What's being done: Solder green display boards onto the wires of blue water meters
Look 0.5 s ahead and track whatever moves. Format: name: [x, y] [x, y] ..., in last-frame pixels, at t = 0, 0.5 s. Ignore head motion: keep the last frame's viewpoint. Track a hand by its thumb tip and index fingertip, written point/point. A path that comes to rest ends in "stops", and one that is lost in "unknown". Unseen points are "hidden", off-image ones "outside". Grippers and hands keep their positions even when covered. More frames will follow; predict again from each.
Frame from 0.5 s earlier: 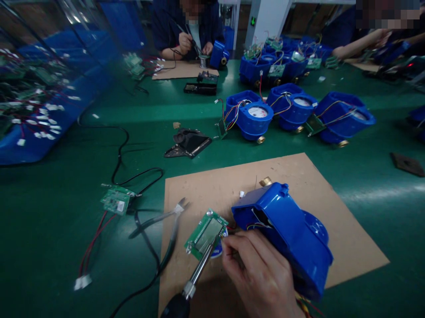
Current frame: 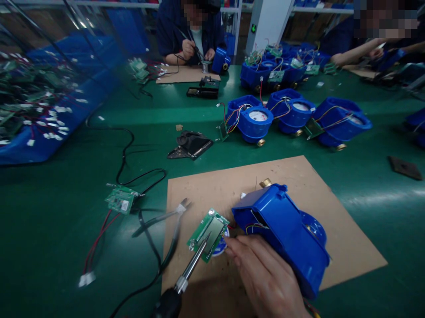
right hand: [240, 257]/[227, 242] [247, 259]/[231, 234]

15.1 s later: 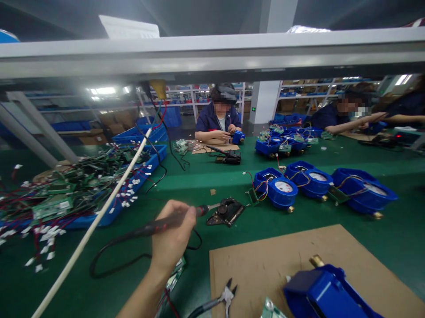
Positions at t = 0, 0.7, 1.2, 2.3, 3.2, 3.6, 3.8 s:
black and red soldering iron: [174, 220] [199, 212] [203, 206] stops
green display board with LCD: [272, 311] [272, 311] outside outside outside stops
left hand: [193, 208]/[189, 213] [216, 205]/[208, 210] [260, 280]/[256, 292] outside/[273, 303] outside/[271, 301] stops

